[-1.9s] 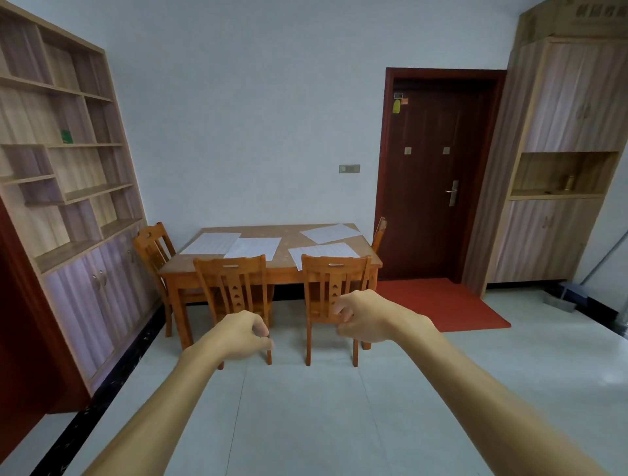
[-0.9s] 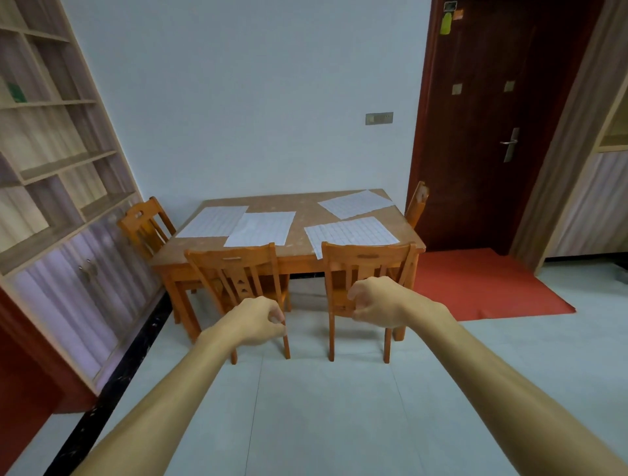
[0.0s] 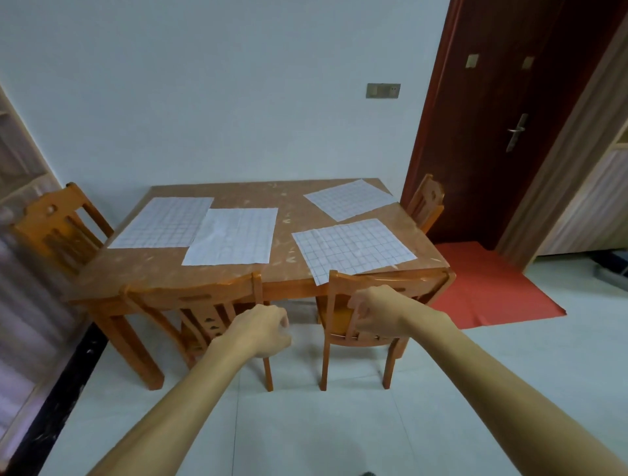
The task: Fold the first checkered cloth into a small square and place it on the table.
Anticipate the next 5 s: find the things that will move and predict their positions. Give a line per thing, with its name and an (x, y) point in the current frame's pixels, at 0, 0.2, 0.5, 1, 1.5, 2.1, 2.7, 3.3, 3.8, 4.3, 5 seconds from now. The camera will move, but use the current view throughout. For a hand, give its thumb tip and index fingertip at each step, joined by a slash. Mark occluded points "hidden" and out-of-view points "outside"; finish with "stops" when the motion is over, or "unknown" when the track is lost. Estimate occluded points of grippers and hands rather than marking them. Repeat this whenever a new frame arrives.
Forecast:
white checkered cloth: (351, 248) (351, 248) (351, 248) (351, 248) (351, 248) (346, 250) (348, 245) (347, 238) (348, 230) (348, 227) (348, 236)
left hand: (291, 337)/(289, 326) (311, 292)/(305, 284) (330, 246)/(323, 244) (333, 223)/(331, 223) (349, 226)/(349, 227) (372, 253)/(373, 245) (366, 248)/(366, 243) (337, 270)/(339, 262) (322, 239)/(319, 243) (324, 217)/(320, 217) (348, 238)/(346, 235)
right hand: (354, 321)/(349, 315) (359, 277)/(354, 275) (368, 237)/(362, 230) (359, 218)/(356, 214) (370, 223)/(369, 221) (406, 253)/(408, 250) (398, 249)/(401, 248) (398, 238)/(395, 230) (403, 238)/(394, 239) (394, 227)/(395, 229) (393, 233)/(396, 237)

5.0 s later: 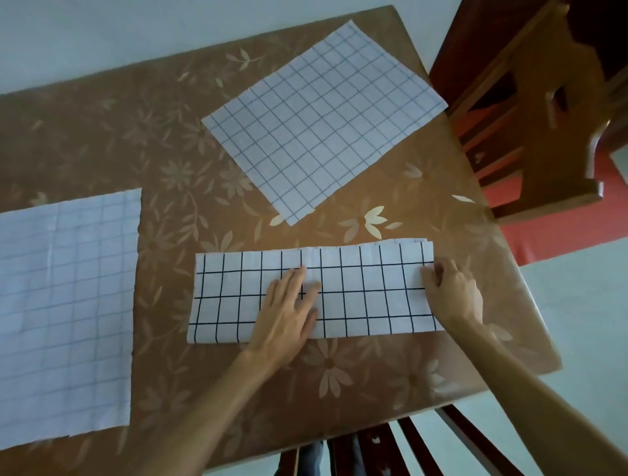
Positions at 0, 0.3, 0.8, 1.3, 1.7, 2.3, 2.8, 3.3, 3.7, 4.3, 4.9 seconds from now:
white checkered cloth: (316, 292) (314, 291) (314, 291) (314, 291) (309, 294) (307, 297) (271, 359) (265, 460) (258, 404) (274, 330) (267, 315)
left hand: (314, 306)/(312, 282) (311, 308)/(310, 280) (283, 308)/(261, 271) (295, 308)/(285, 270) (385, 353)/(389, 331) (364, 356)/(371, 348) (299, 448)/(311, 430) outside (216, 423)/(223, 408) (243, 363)/(234, 354) (240, 369)/(235, 359)
right hand: (431, 269)/(436, 277) (365, 291)/(365, 267) (346, 303)/(360, 266) (384, 296)/(395, 265) (442, 314)/(448, 300) (441, 356)/(427, 314) (379, 428)/(364, 419) outside (299, 417)/(325, 406) (305, 318)/(316, 330) (291, 282)/(299, 292)

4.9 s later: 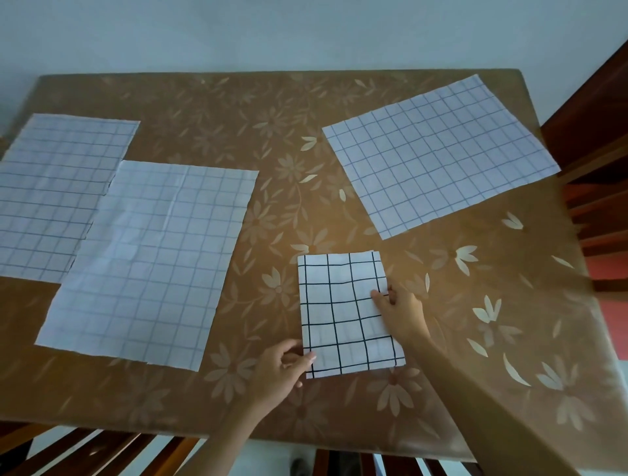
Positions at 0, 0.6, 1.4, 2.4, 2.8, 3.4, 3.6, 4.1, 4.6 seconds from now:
white checkered cloth: (347, 313) (353, 315) (358, 309) (371, 306) (371, 306) (342, 404) (344, 421) (412, 410) (458, 390)
left hand: (314, 354)/(308, 344) (324, 348)/(315, 326) (347, 330)/(341, 297) (364, 358)/(348, 346) (336, 355)/(343, 350) (310, 417)/(291, 324) (321, 422)/(295, 387) (353, 371)/(357, 344) (381, 359)/(388, 312)
right hand: (377, 290)/(384, 301) (384, 304)/(397, 288) (365, 311)/(361, 289) (391, 374)/(383, 357) (395, 362)/(385, 349) (410, 372)/(419, 361) (461, 419)/(476, 345) (506, 410)/(495, 356) (539, 404)/(538, 351)

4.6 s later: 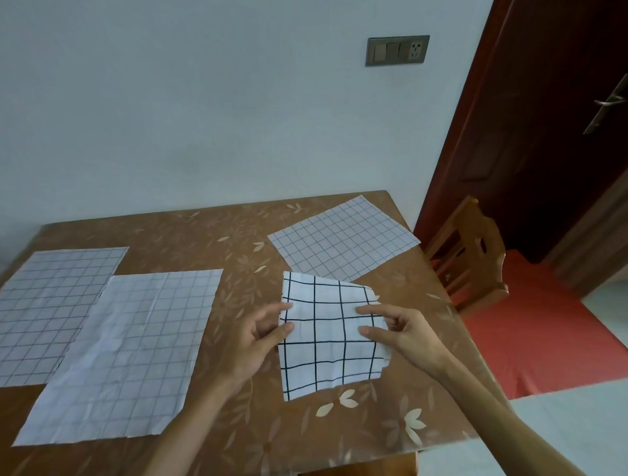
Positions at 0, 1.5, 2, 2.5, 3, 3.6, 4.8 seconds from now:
white checkered cloth: (329, 334) (350, 330) (348, 326) (344, 333) (344, 327) (347, 346) (330, 391)
left hand: (292, 327)/(292, 304) (342, 320)/(348, 314) (326, 313)/(326, 314) (323, 324)/(330, 322) (317, 332)/(326, 334) (311, 329)/(321, 336) (313, 390)/(319, 397)
right hand: (362, 329)/(358, 307) (369, 312)/(358, 314) (370, 310)/(357, 308) (356, 327)/(353, 328) (367, 324)/(359, 314) (376, 319)/(356, 326) (340, 396)/(331, 391)

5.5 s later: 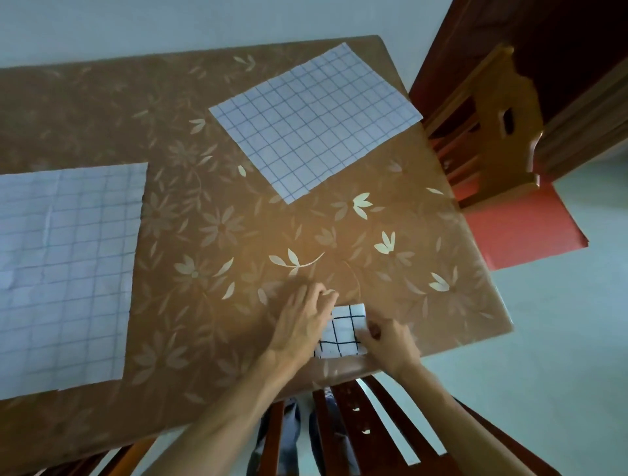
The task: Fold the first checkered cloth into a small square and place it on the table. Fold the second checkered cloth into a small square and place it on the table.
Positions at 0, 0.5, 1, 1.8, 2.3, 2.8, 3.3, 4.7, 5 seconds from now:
white checkered cloth: (61, 275) (61, 275) (61, 275) (61, 275) (61, 275) (61, 275) (48, 280) outside outside
left hand: (321, 323)/(331, 294) (322, 348)/(321, 316) (317, 347)/(313, 310) (238, 368)/(228, 382) outside outside (109, 342)/(98, 315) outside outside
right hand: (361, 330)/(365, 338) (339, 346)/(336, 313) (337, 345)/(343, 310) (311, 348)/(309, 339) (118, 427)/(134, 404) (66, 347)/(81, 322) (107, 298)/(131, 288) (104, 318)/(98, 312) (54, 366)/(86, 356)

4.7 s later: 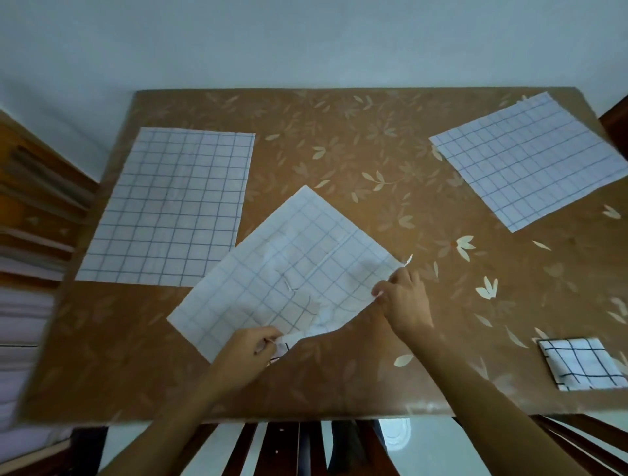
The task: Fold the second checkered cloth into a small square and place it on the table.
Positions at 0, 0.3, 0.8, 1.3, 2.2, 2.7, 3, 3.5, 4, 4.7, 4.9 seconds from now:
white checkered cloth: (289, 277) (304, 298) (325, 334) (337, 328) (331, 325) (331, 325) (331, 325) (325, 326) (331, 325) (388, 334) (396, 333)
left hand: (273, 342)/(284, 349) (244, 344)/(248, 352) (234, 329)/(240, 332) (267, 281)/(263, 282) (288, 294)/(290, 273) (286, 344)/(271, 305) (286, 348)/(268, 306) (369, 380)/(366, 360) (417, 402)/(425, 383) (448, 379)/(445, 367) (501, 429)/(473, 368)
right hand: (383, 303)/(377, 297) (383, 334)/(392, 332) (383, 311)/(389, 305) (388, 304)/(388, 278) (342, 339)/(350, 300) (367, 338)/(383, 303) (368, 338)/(383, 302) (424, 364)/(414, 334) (454, 369)/(444, 348) (484, 356)/(492, 355) (493, 372)/(503, 372)

